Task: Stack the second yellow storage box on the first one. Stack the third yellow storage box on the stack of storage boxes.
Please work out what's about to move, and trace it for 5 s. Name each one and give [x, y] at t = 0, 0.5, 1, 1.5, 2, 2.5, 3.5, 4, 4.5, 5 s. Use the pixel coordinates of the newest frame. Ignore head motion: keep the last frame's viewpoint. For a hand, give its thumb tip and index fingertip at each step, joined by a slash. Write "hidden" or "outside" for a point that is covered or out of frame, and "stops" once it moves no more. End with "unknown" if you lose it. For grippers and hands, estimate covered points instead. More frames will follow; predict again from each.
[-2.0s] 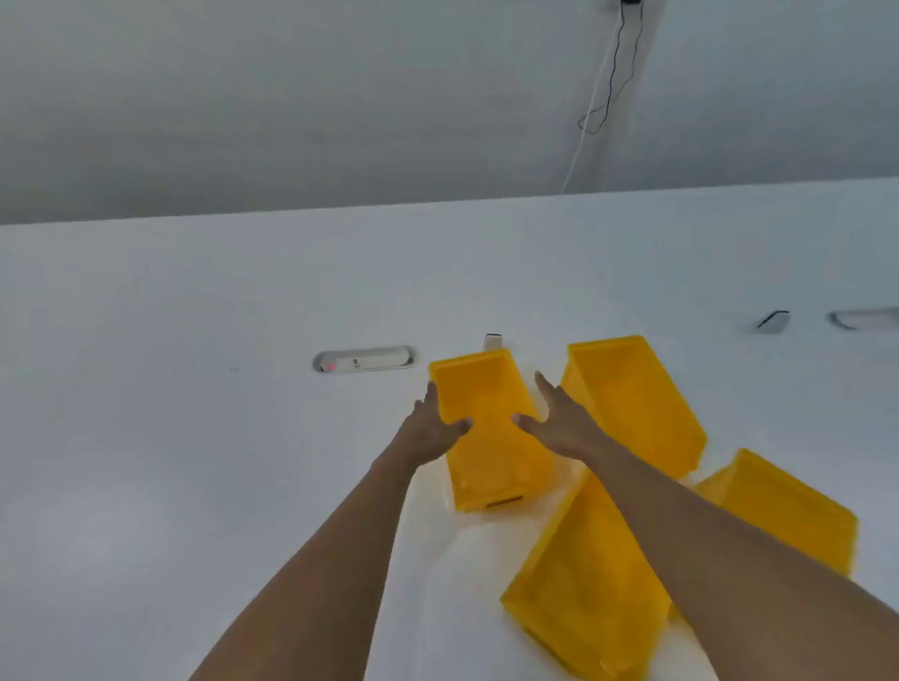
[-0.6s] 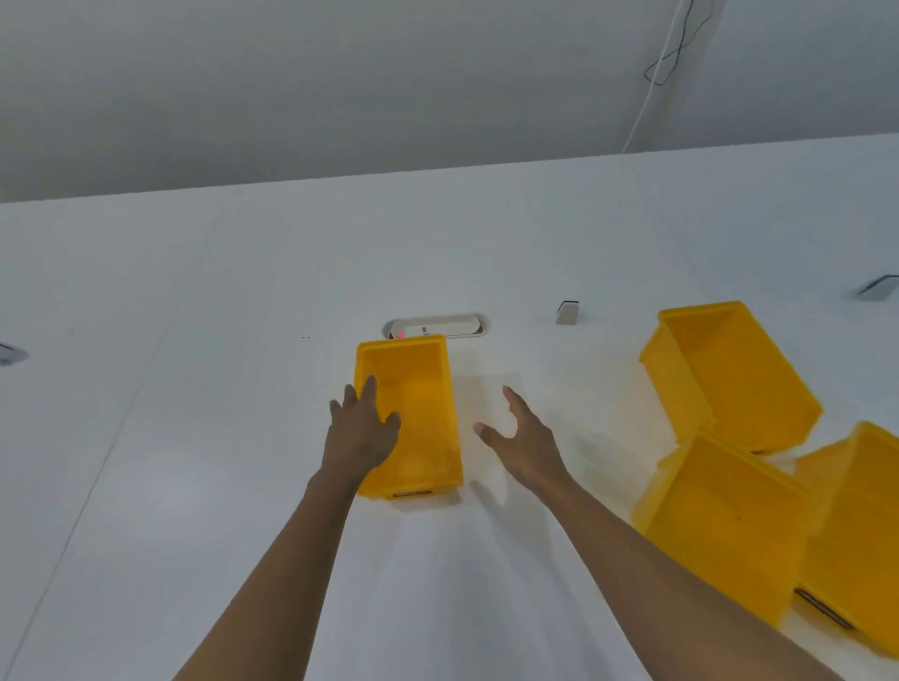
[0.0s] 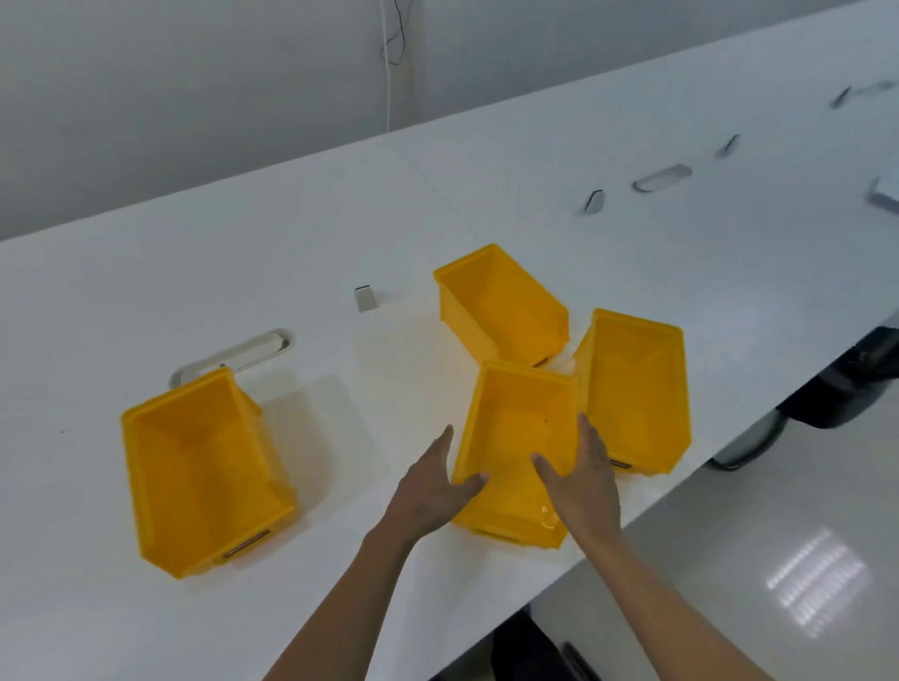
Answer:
yellow storage box: [517, 451] [451, 430] [176, 421] [133, 424] [129, 418] [146, 427] [212, 411] [238, 474] stops
yellow storage box: [634, 390] [634, 390] [634, 390] [634, 390] [634, 390] [634, 390] [634, 390] [634, 390] [634, 390] [648, 376]
left hand: [490, 469]/[451, 425] [402, 460]/[397, 420] [147, 498]/[115, 455] [84, 486]/[72, 463] [78, 466]/[66, 446] [94, 474]/[83, 456] [174, 471]/[162, 458] [141, 401]/[65, 379] [551, 353]/[530, 331] [606, 391]/[598, 380]
right hand: [532, 451]/[582, 415] [495, 450]/[493, 425] [242, 410]/[247, 383] [270, 496]/[280, 444] [265, 475]/[258, 441] [262, 477]/[262, 441] [295, 455]/[294, 444] [354, 430]/[384, 367] [609, 378]/[659, 345] [686, 418]/[672, 408]

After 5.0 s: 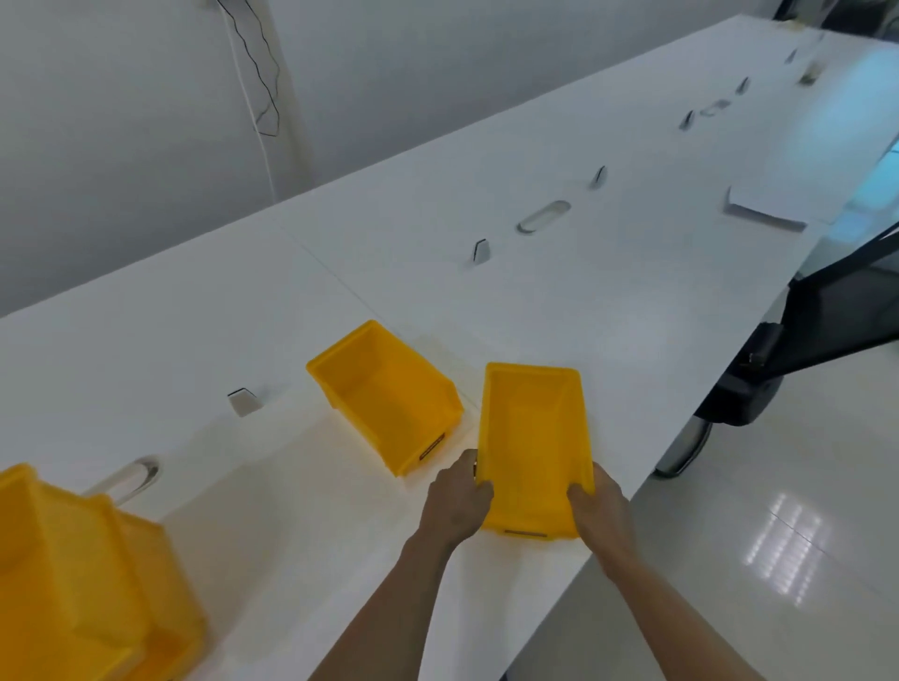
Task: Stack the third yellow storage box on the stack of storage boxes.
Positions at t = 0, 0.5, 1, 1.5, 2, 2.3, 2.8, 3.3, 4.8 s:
yellow storage box: [534, 449] [409, 371] outside outside outside outside outside outside outside
left hand: [492, 477]/[487, 461] [349, 433]/[327, 384] outside outside outside outside outside outside outside
right hand: [580, 486]/[566, 476] [454, 398]/[452, 381] outside outside/[31, 565] [68, 637]/[57, 570] [68, 635]/[60, 567] [34, 649]/[55, 571] [70, 635]/[65, 568] [1, 669]/[22, 569]

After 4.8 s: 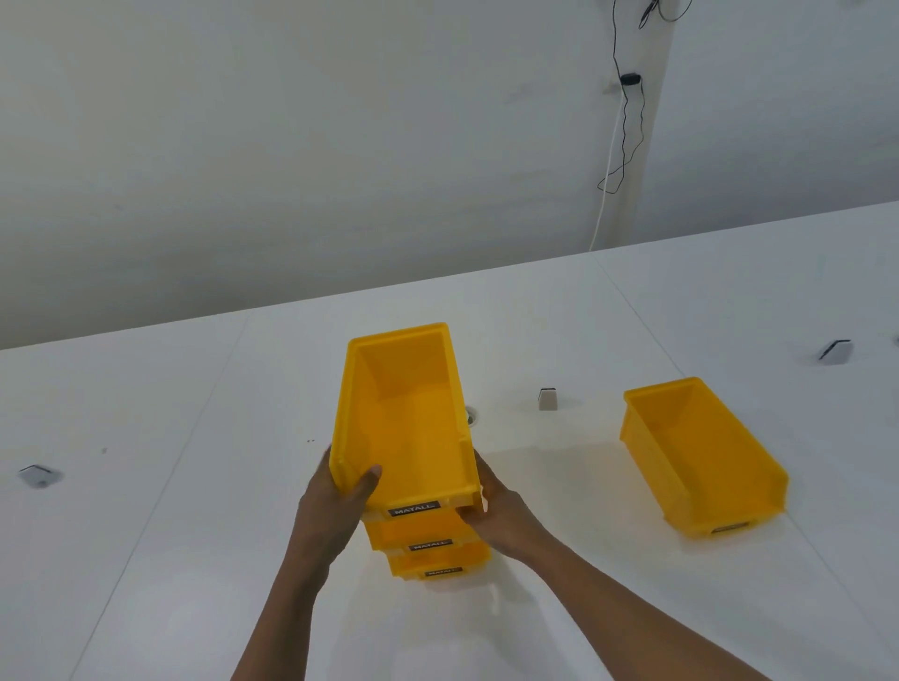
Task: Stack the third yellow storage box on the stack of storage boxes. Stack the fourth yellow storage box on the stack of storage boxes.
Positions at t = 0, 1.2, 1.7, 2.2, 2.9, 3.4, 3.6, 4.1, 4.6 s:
yellow storage box: [406, 421] [403, 457] stops
yellow storage box: [704, 456] [704, 456] [674, 484] [677, 377] [391, 315] [380, 355] [375, 353] [383, 366] [382, 368]
left hand: [377, 458]/[351, 435] [720, 467]/[654, 439] [640, 500]/[627, 477] [637, 388]/[625, 363] [324, 332]/[312, 311] [321, 365]/[304, 350] [318, 359]/[303, 344] [338, 390]/[313, 376] [340, 399]/[314, 387]
right hand: [446, 491]/[463, 440] [762, 474]/[794, 454] [726, 518]/[725, 506] [738, 407]/[735, 408] [463, 385]/[490, 299] [451, 454]/[454, 400] stops

